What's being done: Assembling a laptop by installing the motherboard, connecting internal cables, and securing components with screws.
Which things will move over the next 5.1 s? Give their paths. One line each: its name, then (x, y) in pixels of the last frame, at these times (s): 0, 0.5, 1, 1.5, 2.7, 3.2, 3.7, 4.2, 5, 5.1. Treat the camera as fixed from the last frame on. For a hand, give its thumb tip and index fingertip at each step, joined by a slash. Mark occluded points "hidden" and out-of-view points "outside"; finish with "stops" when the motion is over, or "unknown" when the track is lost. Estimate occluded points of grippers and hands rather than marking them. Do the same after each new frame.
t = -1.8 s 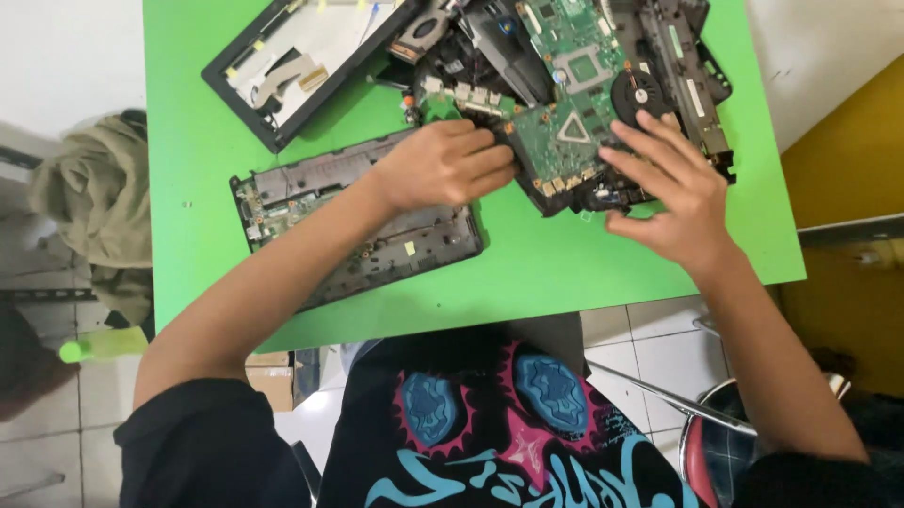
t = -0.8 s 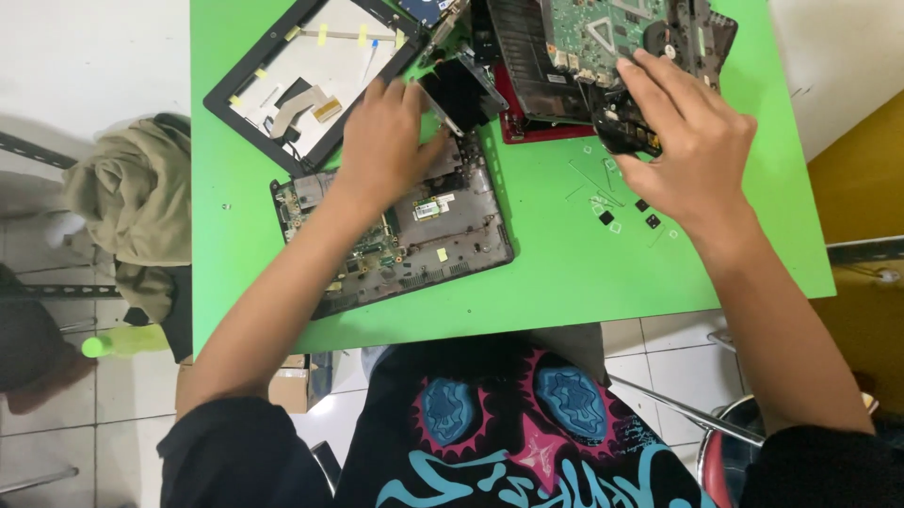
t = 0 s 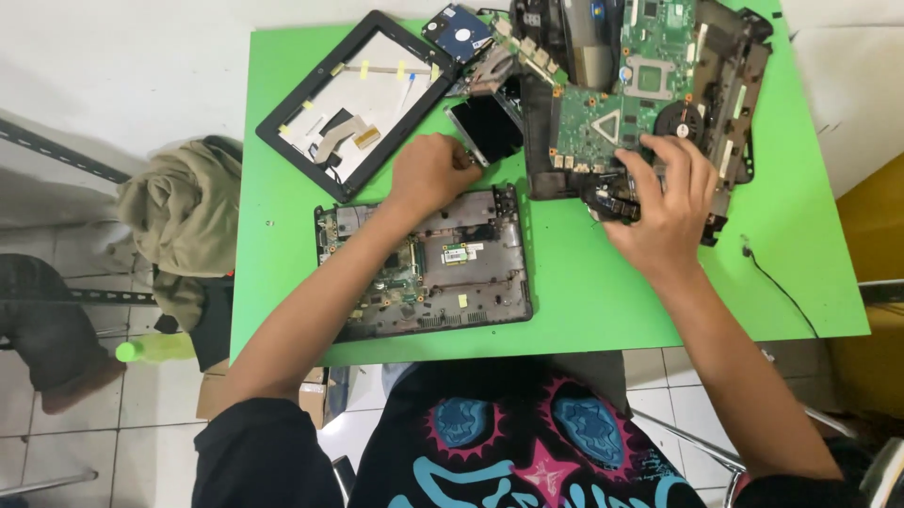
small laptop base with motherboard: (424, 262) (424, 262) (424, 262) (424, 262) (424, 262) (424, 262) (424, 262) (424, 262) (448, 254) (455, 242)
black chassis with large green motherboard and fan: (664, 110) (655, 137) (655, 139) (667, 147) stops
orange and black screwdriver: (468, 159) (452, 161) (428, 158) (462, 129) (583, 149) (525, 164) (530, 180) (514, 193) (492, 202) (493, 201)
black drive caddy with silver rails: (487, 128) (478, 140) (463, 147) (448, 154) stops
left hand: (482, 174)/(465, 171) (455, 172)/(444, 167) (429, 169)/(419, 170) (424, 149)/(410, 160) (455, 189)/(456, 186) (470, 203)/(465, 184) (467, 201)/(471, 194) (381, 238)/(382, 227) (367, 326)/(336, 311) (370, 323)/(344, 304)
right hand: (610, 183)/(621, 153) (614, 218)/(615, 176) (609, 219)/(614, 177) (560, 218)/(574, 137) (591, 121)/(583, 140) (542, 160)/(535, 157) (536, 179)/(533, 180) (516, 185)/(521, 200) (494, 196)/(501, 207) (494, 193)/(500, 206)

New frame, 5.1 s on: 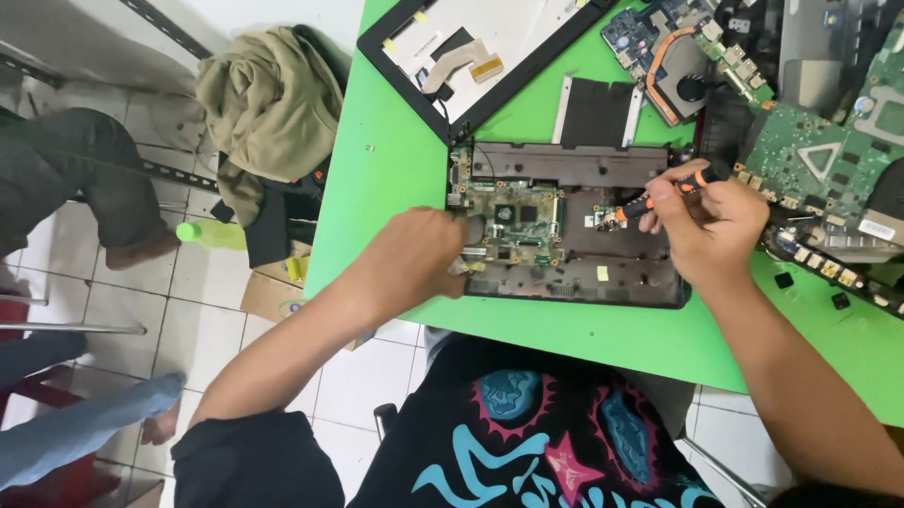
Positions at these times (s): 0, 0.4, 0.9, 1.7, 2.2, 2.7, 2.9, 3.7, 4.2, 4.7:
small laptop base with motherboard: (569, 223) (574, 224) (579, 224) (531, 236) (728, 199) (615, 268) (606, 271) (611, 277) (625, 286) (749, 299)
black chassis with large green motherboard and fan: (862, 172) (862, 172) (862, 172) (862, 172) (862, 172) (895, 191) (888, 188) (856, 46) (783, 31) (795, 29)
orange and black screwdriver: (661, 196) (669, 197) (677, 204) (775, 194) outside (873, 220) (850, 195) (759, 98) (779, 189) (796, 264)
small wireless card with white label: (445, 263) (445, 263) (445, 263) (445, 263) (597, 261) (595, 305) stops
left hand: (453, 288)/(432, 262) (460, 293)/(456, 249) (478, 255)/(471, 160) (415, 223)/(396, 178) (552, 189)/(530, 140) (482, 220)/(484, 159) (483, 217)/(485, 164) (481, 219)/(487, 166) (487, 245)/(498, 178) (722, 205)/(802, 167)
right hand: (655, 184)/(652, 199) (662, 182)/(664, 193) (674, 196)/(660, 203) (828, 162)/(791, 174) outside (779, 252)/(878, 210) (795, 294)/(897, 232) (733, 109)/(810, 57) (665, 148)/(689, 122) (809, 246)/(815, 237)

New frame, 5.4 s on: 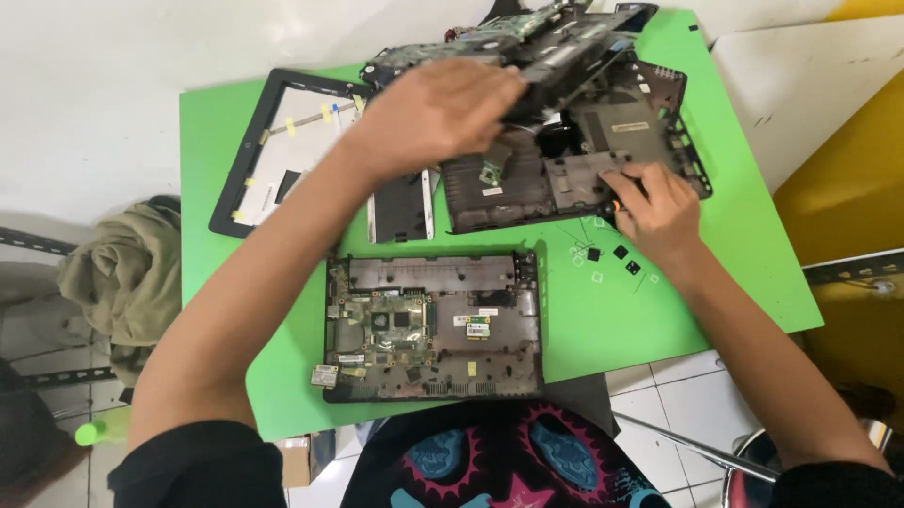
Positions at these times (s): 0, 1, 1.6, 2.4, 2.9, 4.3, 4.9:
black chassis with large green motherboard and fan: (516, 49) (482, 91) (477, 122) stops
orange and black screwdriver: (617, 206) (570, 174) (578, 179) (591, 186) (513, 264) (512, 283) (461, 314)
large dark laptop bottom shell: (586, 148) (561, 146) (557, 152) stops
small wireless card with white label: (325, 375) (325, 375) (325, 375) (325, 375) (325, 375) (354, 330) (349, 330)
small green card with sticker: (479, 330) (479, 330) (513, 302) (512, 278) (464, 247) (569, 209) (569, 209)
left hand: (510, 107)/(522, 88) (424, 226)/(442, 187) (513, 286)/(530, 240) (511, 282)/(513, 267) (462, 257)/(457, 248) (407, 328)/(425, 298) (377, 342)/(402, 315)
right hand: (626, 182)/(608, 168) (541, 190)/(567, 157) (544, 182)/(571, 159) (570, 162)/(573, 160) (481, 244)/(482, 237) (484, 265)/(484, 265) (442, 308)/(445, 306)

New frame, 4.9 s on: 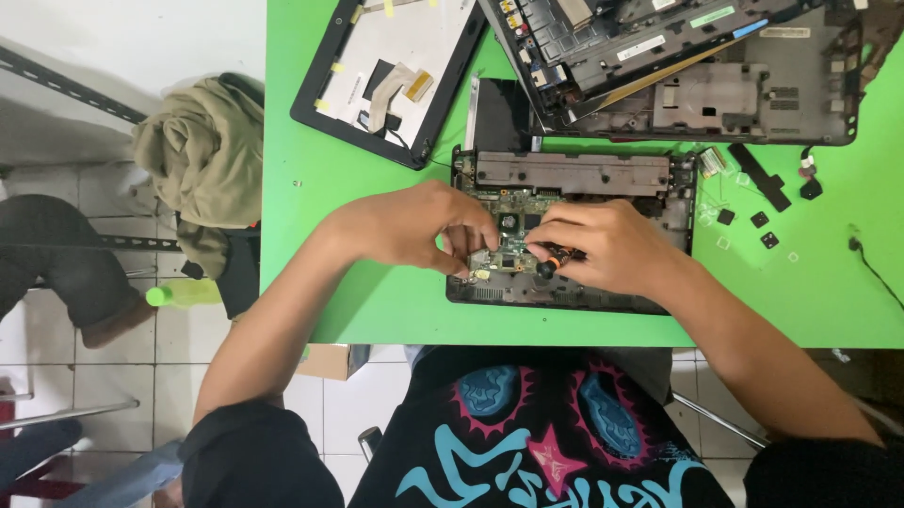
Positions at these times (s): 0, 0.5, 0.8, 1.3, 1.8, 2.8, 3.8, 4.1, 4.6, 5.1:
orange and black screwdriver: (557, 260) (554, 258) (554, 259) (553, 259) (553, 258) (494, 323) (501, 303) (505, 307) (508, 314) (512, 321)
small wireless card with white label: (505, 263) (501, 262) (512, 262) (490, 256) (497, 253) (468, 269) (456, 265) (467, 269) (478, 268) (475, 267)
left hand: (465, 273)/(494, 249) (494, 285)/(510, 262) (501, 277)/(513, 261) (461, 260)/(470, 251) (462, 259)/(480, 235) (462, 287)/(466, 258) (448, 280)/(445, 295) (452, 287)/(452, 297) (457, 287)/(464, 297) (464, 292)/(468, 285)
right hand: (536, 249)/(540, 248) (531, 248)/(539, 248) (530, 250)/(540, 248) (536, 251)/(542, 250) (537, 252)/(540, 249) (485, 293)/(488, 286) (495, 282)/(488, 270) (500, 283)/(491, 276) (506, 293)/(499, 280) (505, 292)/(492, 283)

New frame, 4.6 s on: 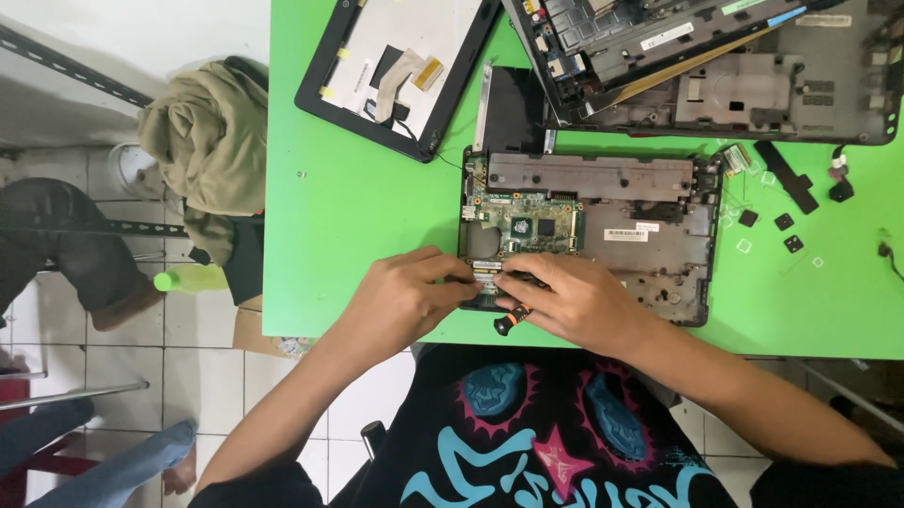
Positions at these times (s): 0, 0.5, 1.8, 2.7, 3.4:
left hand: (462, 289)/(470, 299) (470, 293)/(474, 286) (474, 295)/(479, 275) (472, 287)/(474, 255) (474, 284)/(485, 247)
right hand: (513, 296)/(506, 282) (512, 294)/(499, 284) (508, 293)/(499, 280) (496, 290)/(497, 263) (497, 282)/(497, 262)

